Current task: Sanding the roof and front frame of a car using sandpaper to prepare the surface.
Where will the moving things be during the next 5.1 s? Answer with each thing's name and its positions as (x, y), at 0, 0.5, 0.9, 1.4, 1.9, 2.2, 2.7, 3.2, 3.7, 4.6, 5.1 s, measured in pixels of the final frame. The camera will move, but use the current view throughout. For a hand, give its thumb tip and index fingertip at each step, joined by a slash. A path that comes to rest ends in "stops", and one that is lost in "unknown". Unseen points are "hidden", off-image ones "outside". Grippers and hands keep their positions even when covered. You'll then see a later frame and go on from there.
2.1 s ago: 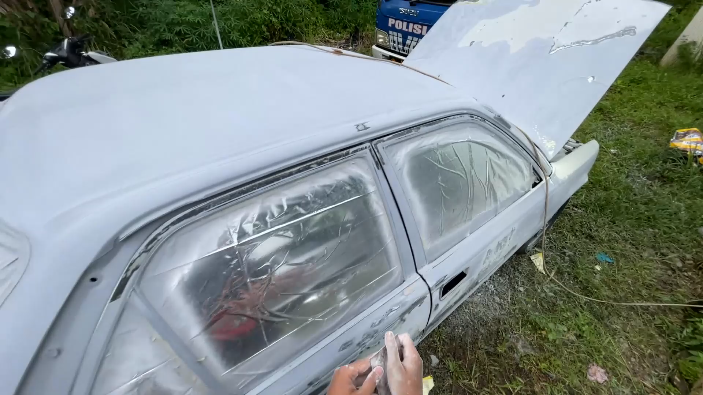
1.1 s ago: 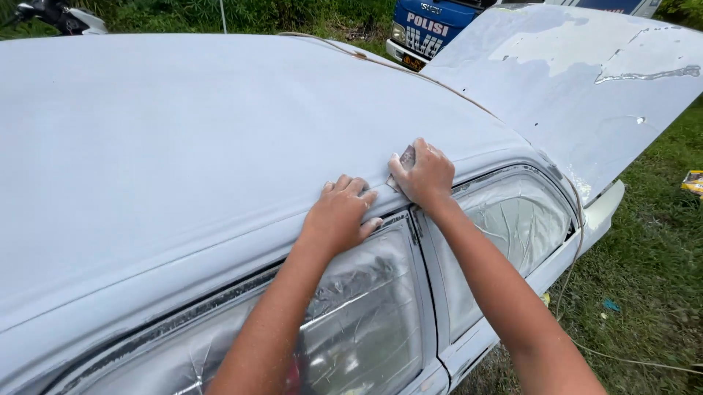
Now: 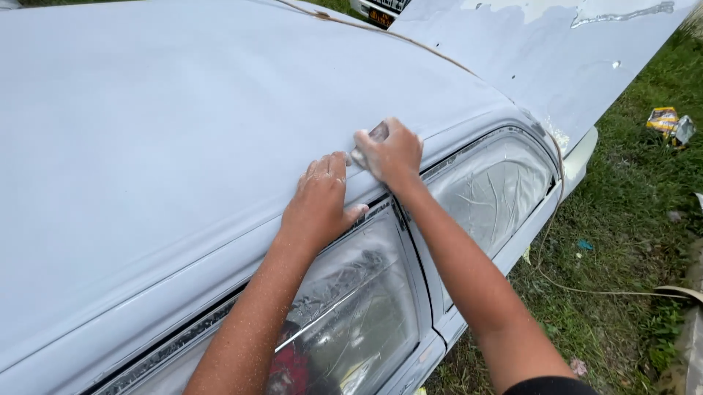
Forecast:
folded dusty reddish sandpaper: (376, 136) (367, 143) (394, 128) (391, 130) (373, 140) (379, 138) (365, 146) (366, 143) (369, 141) (369, 130) (360, 137)
left hand: (360, 210)/(343, 160) (362, 209)/(349, 159) (367, 207)/(348, 135) (364, 208)/(348, 133) (367, 208)/(348, 133) (366, 209)/(347, 134) (364, 210)/(345, 133) (369, 210)/(345, 131) (364, 210)/(342, 129) stops
right hand: (356, 137)/(378, 141) (347, 142)/(366, 146) (389, 117)/(404, 121) (381, 123)/(397, 126) (355, 142)/(373, 144) (361, 141)/(380, 138) (347, 156)/(365, 154) (347, 148)/(365, 145) (352, 143)/(372, 144) (353, 127)/(374, 127) (341, 141)/(363, 140)

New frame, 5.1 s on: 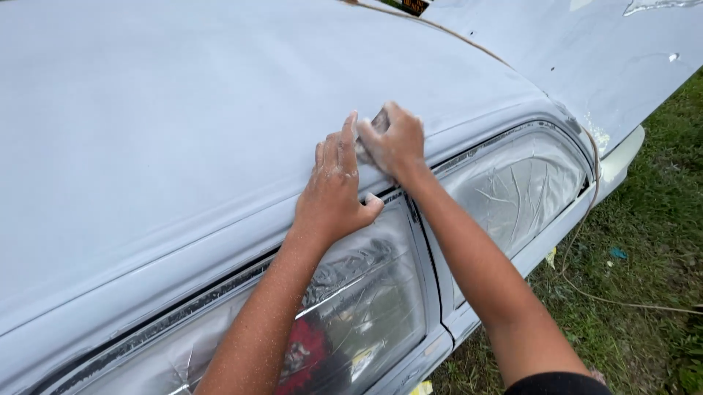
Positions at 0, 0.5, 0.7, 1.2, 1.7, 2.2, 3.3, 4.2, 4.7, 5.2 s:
folded dusty reddish sandpaper: (377, 126) (370, 135) (403, 113) (542, 219) (544, 304) (547, 381) outside outside (679, 322) (677, 230)
left hand: (365, 199)/(351, 114) (376, 200)/(351, 112) (375, 202)/(356, 114) (422, 186)/(387, 135) (435, 210)/(434, 167) (501, 239)/(489, 208) outside outside (668, 318)/(665, 310) (671, 227)/(661, 223)
right hand: (357, 129)/(379, 129) (348, 137)/(370, 136) (390, 107)/(410, 109) (555, 196)/(550, 210) (627, 345)/(617, 358) (572, 360)/(537, 359) outside outside (692, 333)/(688, 331) (682, 230)/(679, 233)

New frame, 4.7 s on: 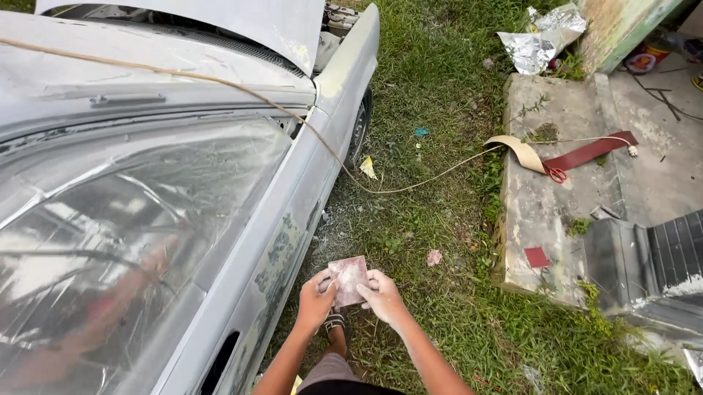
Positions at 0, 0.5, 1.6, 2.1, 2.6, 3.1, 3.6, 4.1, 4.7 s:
folded dusty reddish sandpaper: (349, 280) (350, 152) (323, 104) (318, 110) (314, 122) (336, 66) (334, 69) (337, 55) (355, 32)
left hand: (337, 283)/(339, 270) (341, 154)/(339, 150) (317, 134)/(302, 129) (309, 152)/(296, 140) (309, 154)/(297, 141) (325, 136)/(309, 130) (334, 101)/(321, 99) (339, 86)/(328, 83) (335, 71)/(326, 68)
right hand: (359, 288)/(357, 286) (350, 152)/(354, 154) (323, 99)/(324, 104) (320, 107)/(321, 112) (316, 118)/(314, 120) (340, 64)/(341, 69) (337, 65)/(338, 70) (341, 53)/(343, 59) (356, 32)/(358, 35)

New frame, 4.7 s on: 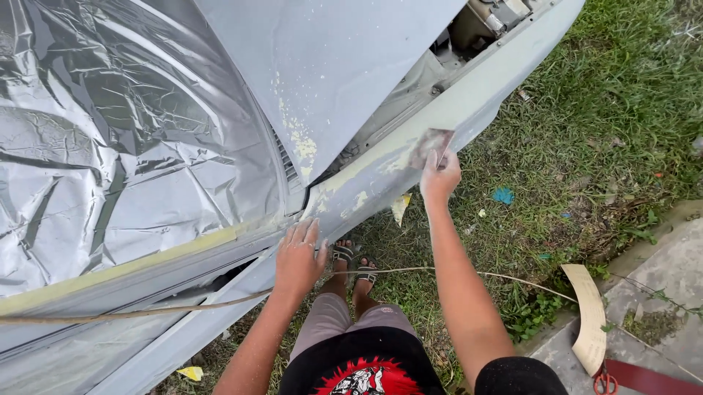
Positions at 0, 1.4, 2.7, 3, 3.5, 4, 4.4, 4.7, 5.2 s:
folded dusty reddish sandpaper: (432, 148) (503, 140) outside outside outside outside outside outside outside
left hand: (323, 242)/(317, 221) (493, 144)/(470, 137) outside/(692, 1) outside outside outside outside outside outside
right hand: (432, 153)/(437, 153) (518, 144)/(513, 149) outside outside outside outside outside outside outside

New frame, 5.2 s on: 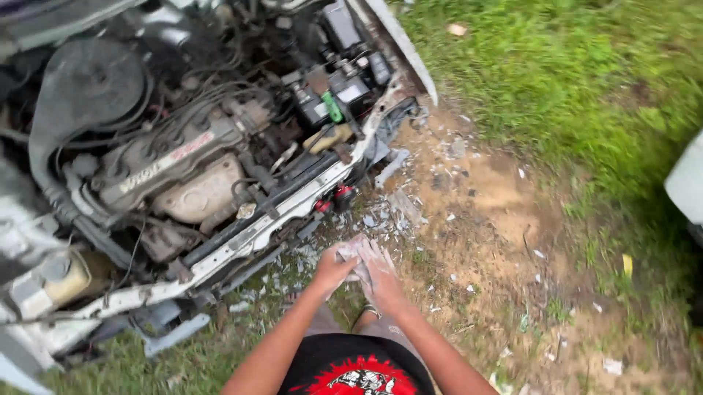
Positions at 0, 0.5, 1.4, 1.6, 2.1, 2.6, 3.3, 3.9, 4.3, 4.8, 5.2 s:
folded dusty reddish sandpaper: (353, 256) (296, 250) (296, 212) (308, 203) (305, 206) (304, 221) (295, 212) (299, 206) (291, 213) (293, 214) (308, 194)
left hand: (366, 260)/(348, 246) (306, 247)/(300, 244) (224, 207)/(211, 209) (222, 209)/(211, 212) (226, 207)/(211, 211) (226, 209)/(214, 211) (227, 208)/(211, 212) (227, 208)/(211, 212) (228, 208)/(212, 211) (230, 199)/(218, 200) (257, 201)/(242, 196)
right hand: (365, 282)/(360, 253) (320, 227)/(317, 215) (309, 200)/(291, 215) (320, 188)/(303, 203) (318, 191)/(297, 206) (331, 205)/(309, 218) (303, 209)/(290, 212) (309, 199)/(292, 208) (301, 208)/(285, 212) (303, 211)/(290, 215) (320, 193)/(306, 180)

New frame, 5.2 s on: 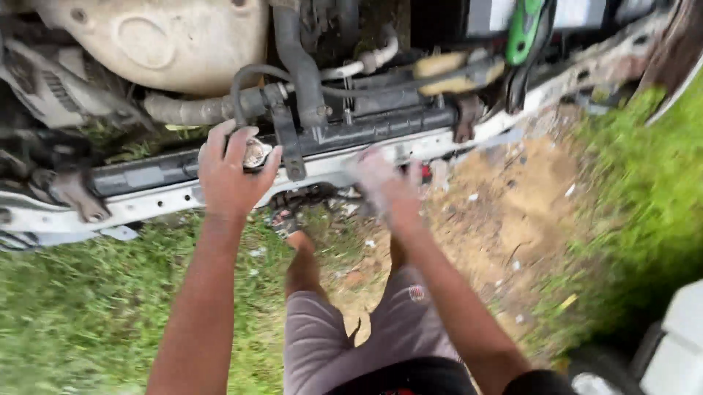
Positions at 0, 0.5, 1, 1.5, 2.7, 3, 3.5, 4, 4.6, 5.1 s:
folded dusty reddish sandpaper: (370, 172) (361, 181) (384, 176) (460, 188) (434, 177) (429, 179) (455, 186) (443, 174) (449, 174) (458, 176)
left hand: (278, 149)/(252, 129) (281, 152)/(258, 135) (275, 155)/(250, 137) (333, 162)/(323, 123) (442, 145)/(452, 141) (433, 153)/(448, 142) (427, 151)/(451, 141) (431, 153)/(456, 139) (425, 155)/(446, 141) (423, 155)/(448, 140)
right hand: (389, 180)/(380, 146) (397, 175)/(398, 149) (377, 189)/(386, 158) (463, 188)/(459, 181) (440, 152)/(444, 182) (437, 158)/(438, 185) (458, 160)/(467, 190) (447, 154)/(457, 182) (450, 153)/(463, 177) (448, 158)/(473, 175)

